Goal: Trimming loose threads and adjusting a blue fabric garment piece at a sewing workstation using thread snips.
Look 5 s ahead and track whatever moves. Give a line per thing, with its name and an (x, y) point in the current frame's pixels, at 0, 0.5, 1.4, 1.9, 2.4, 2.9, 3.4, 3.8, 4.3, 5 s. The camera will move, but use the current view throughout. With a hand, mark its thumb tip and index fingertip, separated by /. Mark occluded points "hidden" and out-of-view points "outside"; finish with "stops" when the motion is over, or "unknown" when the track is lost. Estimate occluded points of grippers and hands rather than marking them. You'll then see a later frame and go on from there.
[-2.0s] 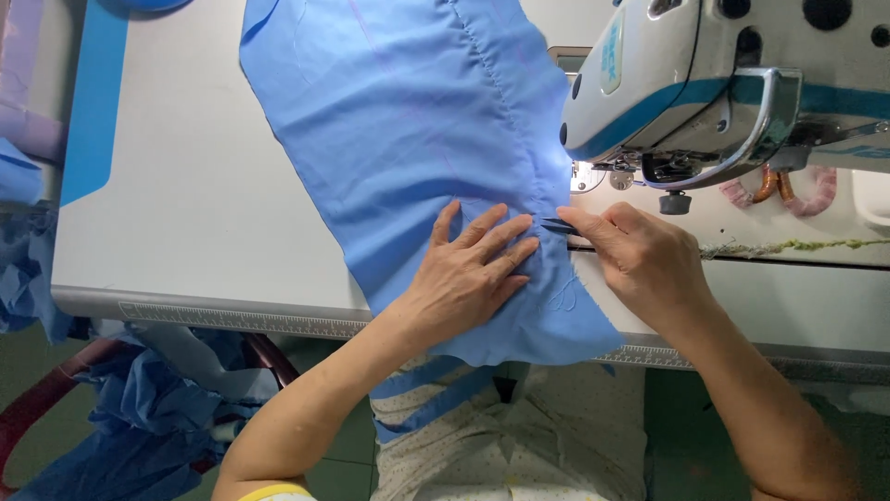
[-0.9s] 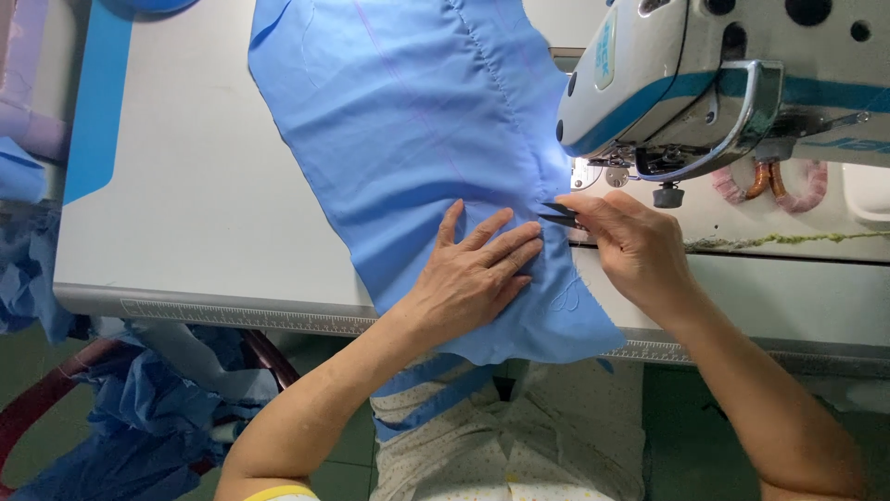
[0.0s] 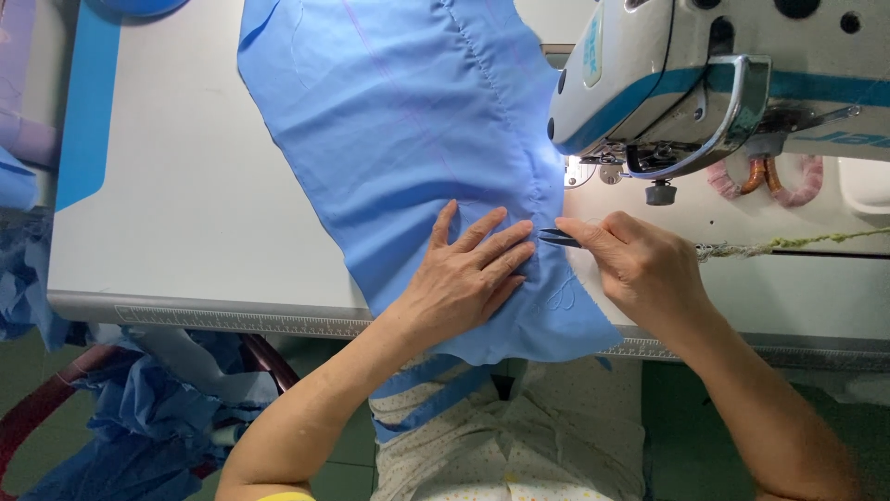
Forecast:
thread snips with red and blue handles: (572, 239) (571, 240) (571, 238) (570, 239) (568, 239) (617, 202) (648, 197) stops
right hand: (595, 248)/(565, 227) (592, 248)/(565, 228) (591, 240)/(564, 220) (590, 240)/(561, 221) (586, 237)/(555, 222) (636, 216)/(615, 189) (549, 237)/(555, 241) (556, 231)/(557, 239) (545, 240)/(557, 231) (568, 219)/(571, 219)

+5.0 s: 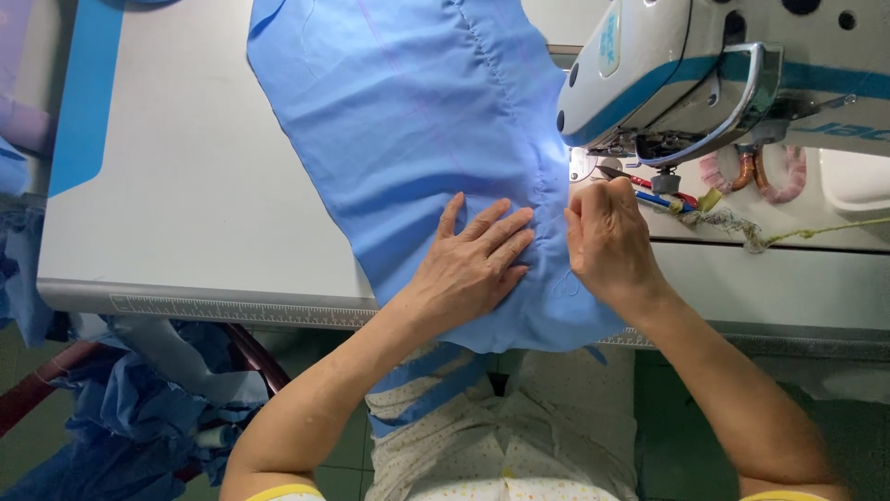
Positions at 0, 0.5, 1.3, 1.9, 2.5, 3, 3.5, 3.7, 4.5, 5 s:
blue fabric garment piece: (427, 145) (427, 145) (428, 144) (421, 145) (426, 151) (409, 2) (339, 134) (341, 134) (385, 201) (389, 211)
left hand: (527, 265)/(530, 234) (525, 267)/(531, 233) (520, 229)/(532, 202) (499, 173)/(510, 133) (442, 56)/(447, 31) (93, 49)/(96, 2) (394, 274)/(391, 222) (398, 245)/(397, 202) (349, 229)/(332, 180) (372, 155)/(384, 180)
right hand: (569, 213)/(572, 213) (551, 228)/(560, 234) (567, 242)/(575, 222) (539, 277)/(540, 259) (524, 241)/(549, 240) (523, 150)/(517, 150) (415, 290)/(428, 221) (450, 251)/(457, 209) (403, 345)/(393, 268) (451, 336)/(446, 268)

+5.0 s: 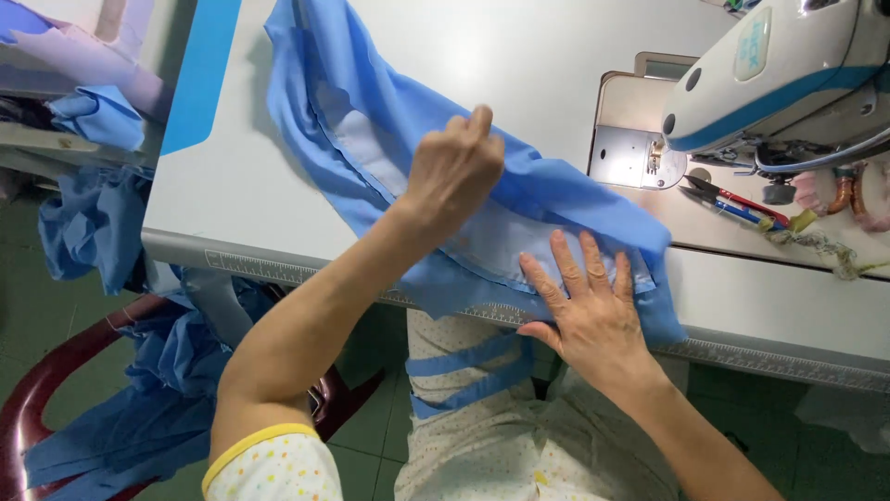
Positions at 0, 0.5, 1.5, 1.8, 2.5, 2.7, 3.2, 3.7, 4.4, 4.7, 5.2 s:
blue fabric garment piece: (466, 202) (471, 157) (484, 157) (488, 157) (499, 158) (509, 158) (475, 161) (472, 162) (464, 179) (480, 179) (480, 165)
left hand: (462, 145)/(473, 170) (533, 266)/(554, 219) (623, 254)/(620, 250) (630, 254)/(624, 246) (636, 262)/(630, 256) (621, 224)/(661, 204) (429, 197)/(416, 155) (422, 211)/(404, 163) (380, 184)/(364, 148) (353, 129)/(360, 116) (304, 1)/outside
right hand: (517, 328)/(524, 260) (657, 282)/(681, 240) (650, 245)/(663, 253) (650, 246)/(664, 254) (667, 243)/(675, 243) (688, 252)/(701, 229) (549, 318)/(598, 246) (542, 319)/(570, 242) (526, 334)/(522, 264) (530, 332)/(526, 258) (531, 347)/(524, 277)

